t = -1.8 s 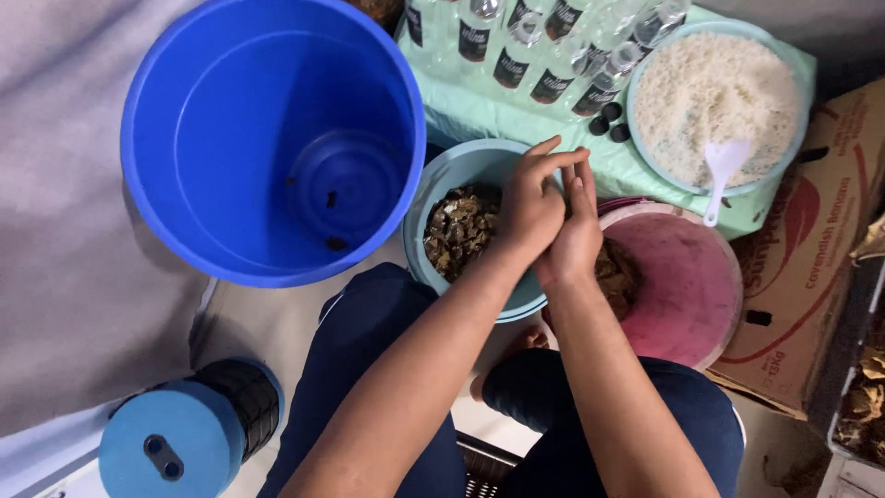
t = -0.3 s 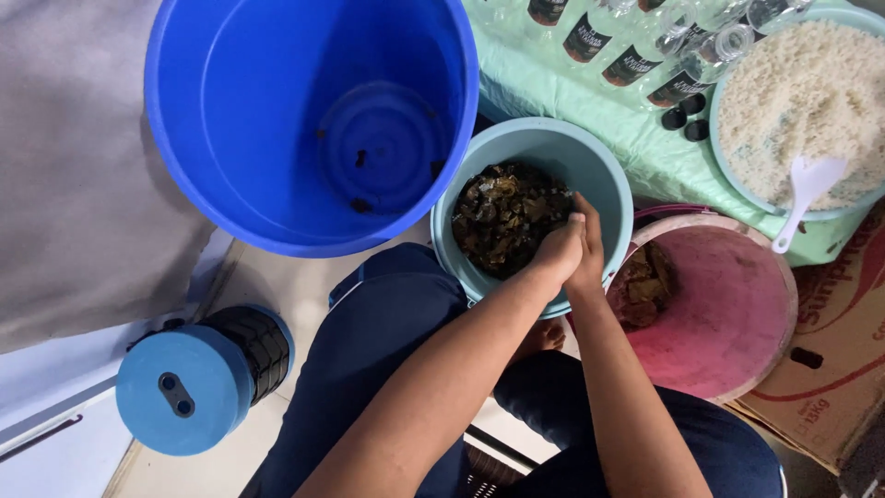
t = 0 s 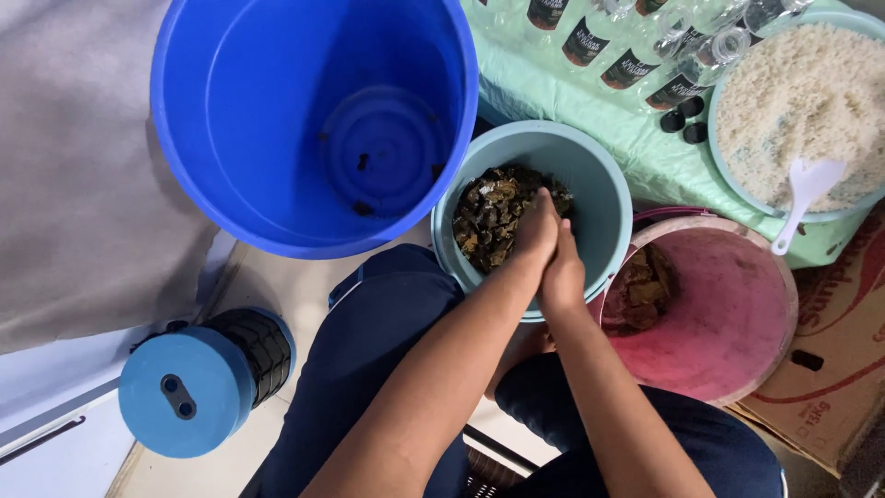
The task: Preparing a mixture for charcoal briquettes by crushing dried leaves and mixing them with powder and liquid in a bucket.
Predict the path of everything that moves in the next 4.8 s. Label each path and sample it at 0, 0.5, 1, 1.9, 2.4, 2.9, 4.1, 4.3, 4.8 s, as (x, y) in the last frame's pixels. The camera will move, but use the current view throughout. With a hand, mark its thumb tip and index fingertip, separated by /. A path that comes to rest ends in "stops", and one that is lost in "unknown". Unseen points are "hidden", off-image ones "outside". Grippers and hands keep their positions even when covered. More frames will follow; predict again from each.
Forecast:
handful of dried brown leaves: hidden hidden hidden hidden outside outside outside outside (853, 393)
left hand: (544, 190)/(542, 196) (557, 189)/(579, 201) (544, 222)/(543, 236) (587, 250)/(574, 253) (744, 318)/(736, 317) outside outside outside outside/(854, 392)
right hand: (567, 214)/(549, 210) (579, 215)/(576, 180) (548, 221)/(548, 204) outside outside outside outside outside outside

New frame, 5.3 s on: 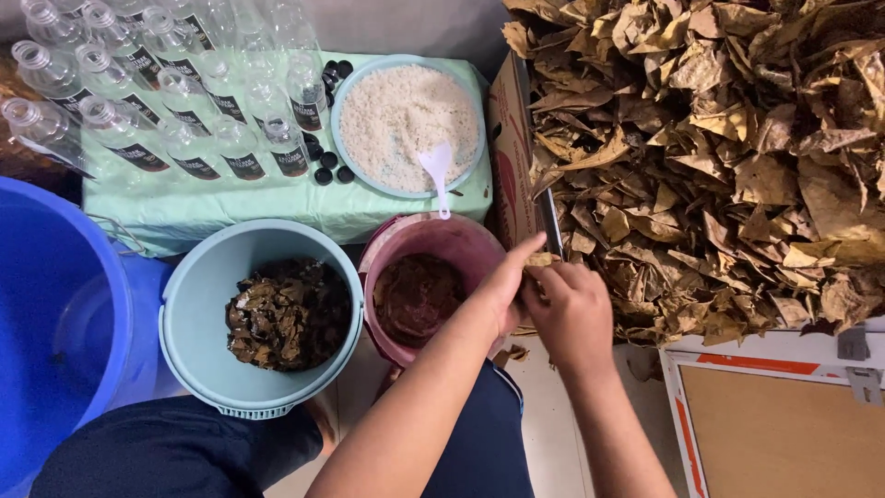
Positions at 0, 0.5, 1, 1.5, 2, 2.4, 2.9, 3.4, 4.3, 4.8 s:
handful of dried brown leaves: (538, 263) (520, 275) (503, 287) (428, 237) (244, 282) (271, 275) (309, 269) (302, 273) (290, 279) (283, 283)
left hand: (540, 234)/(556, 262) (489, 244)/(492, 262) (508, 249)/(507, 271) (438, 218)/(457, 218) (187, 245)/(252, 253) (295, 256)/(294, 249) (285, 260)/(294, 254) (256, 253)/(270, 251) (274, 271)/(300, 270) (276, 274)/(301, 267)
right hand: (531, 281)/(532, 272) (664, 197)/(662, 198) (685, 186)/(689, 184) (427, 272)/(428, 262) (243, 302)/(233, 295) (234, 289)/(234, 268) (291, 260)/(301, 246) (266, 277)/(273, 262) (286, 284)/(289, 266) (273, 275)/(278, 270)

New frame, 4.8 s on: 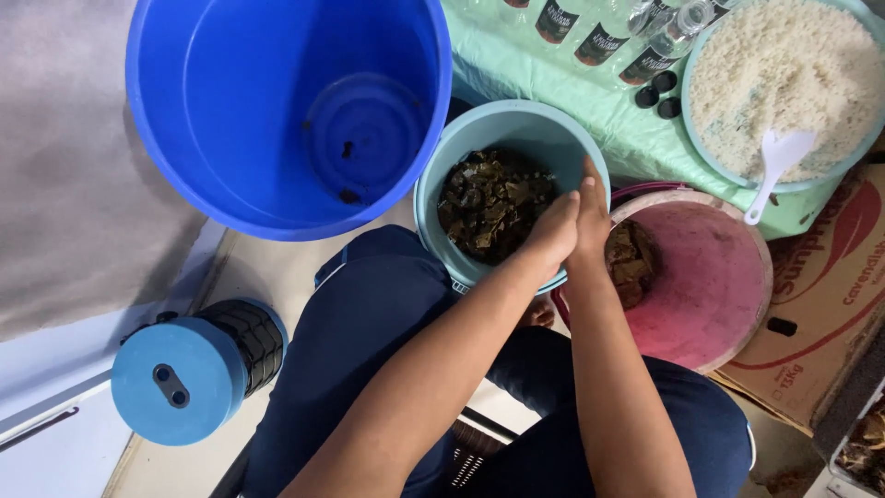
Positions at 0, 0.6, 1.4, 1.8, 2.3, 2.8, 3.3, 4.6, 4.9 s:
left hand: (579, 192)/(588, 194) (512, 178)/(506, 182) (657, 218)/(664, 218) (758, 273)/(772, 278) (867, 335)/(872, 345) (733, 245)/(742, 252) (596, 182)/(581, 213) (631, 216)/(623, 247) (633, 225)/(623, 251)
right hand: (563, 186)/(552, 179) (530, 201)/(546, 172) outside outside outside (718, 313)/(743, 269) outside outside outside

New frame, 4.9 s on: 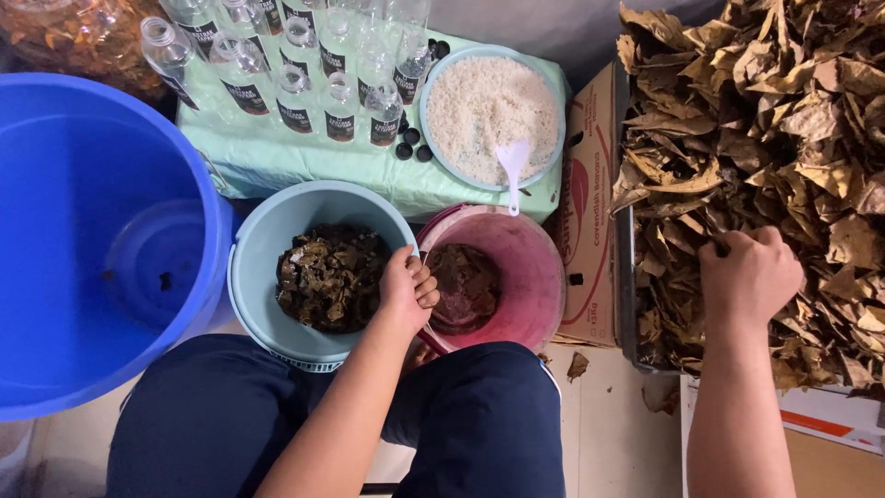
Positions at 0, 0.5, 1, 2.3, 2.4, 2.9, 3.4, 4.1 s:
handful of dried brown leaves: hidden (423, 282) (426, 288) (432, 286) (433, 287) (455, 288) (471, 264) (333, 254)
left hand: (409, 249)/(406, 273) (416, 250)/(414, 268) (420, 251)/(421, 266) (423, 252)/(431, 262) (424, 252)/(433, 262) (452, 256)/(473, 258) (451, 231)/(470, 220) (322, 229)/(330, 234)
right hand: (718, 245)/(729, 229) (720, 268)/(725, 256) (720, 292)/(718, 272) (777, 270)/(787, 248) (775, 263)/(787, 242) (758, 273)/(766, 245) (474, 266)/(484, 253) (323, 259)/(312, 245)

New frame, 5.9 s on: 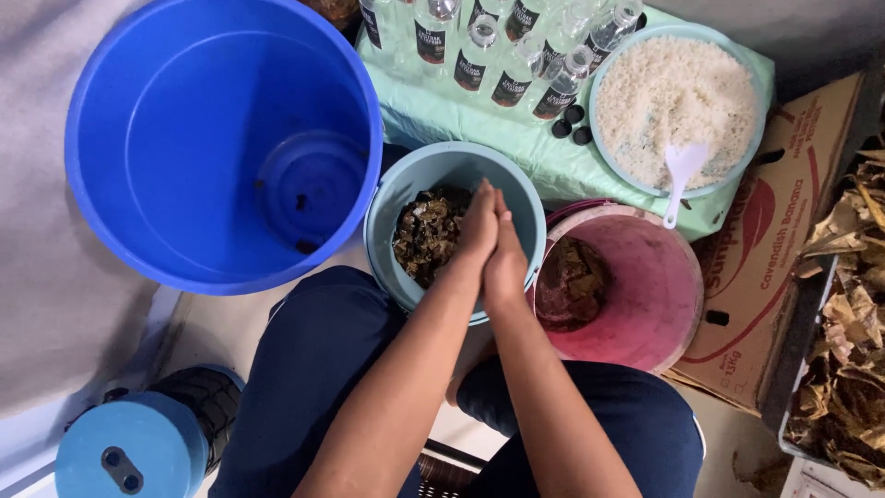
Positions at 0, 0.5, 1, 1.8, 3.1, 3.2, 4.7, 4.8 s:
left hand: (485, 186)/(480, 180) (465, 189)/(459, 188) (436, 194)/(446, 191) (489, 219)/(484, 210) (467, 249)/(460, 270) (470, 249)/(463, 262) (520, 274)/(508, 277) (529, 273)/(518, 275)
right hand: (502, 199)/(493, 193) (512, 215)/(515, 198) (455, 228)/(442, 229) (483, 240)/(490, 214) (486, 247)/(489, 250) (481, 254)/(491, 244) outside outside

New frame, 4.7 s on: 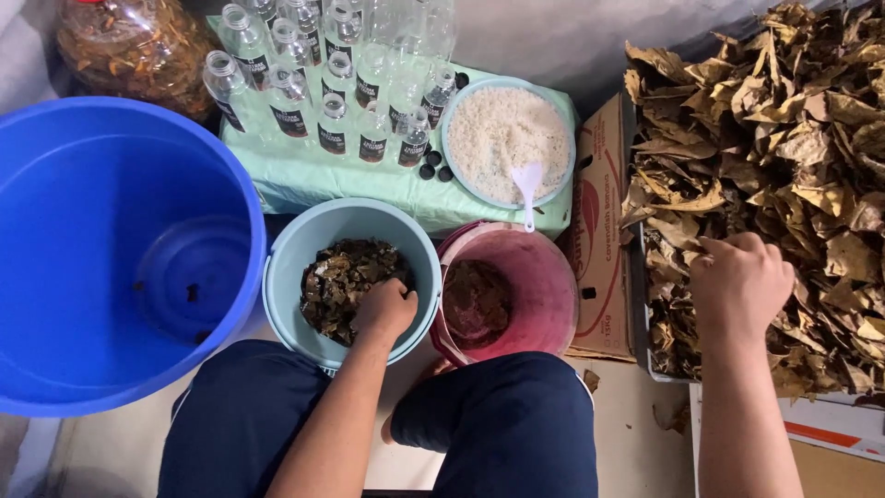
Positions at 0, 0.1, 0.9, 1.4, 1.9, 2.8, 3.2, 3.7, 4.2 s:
handful of dried brown leaves: (675, 232) (658, 238) (385, 293) hidden hidden hidden (375, 286) (359, 302) (351, 285)
left hand: (412, 297)/(403, 302) (418, 293)/(411, 298) (382, 279)/(384, 279) (380, 286)/(386, 305) (387, 285)/(390, 300) (388, 282)/(393, 299) (360, 250)/(390, 277) (323, 271)/(341, 293) (366, 288)/(366, 288)
right hand: (709, 255)/(707, 239) (691, 247)/(688, 243) (383, 303)/(384, 299) (654, 268)/(677, 259) (705, 261)/(710, 252) (672, 252)/(670, 246) (387, 287)/(381, 282) (356, 304)/(355, 302) (355, 277)/(351, 266)

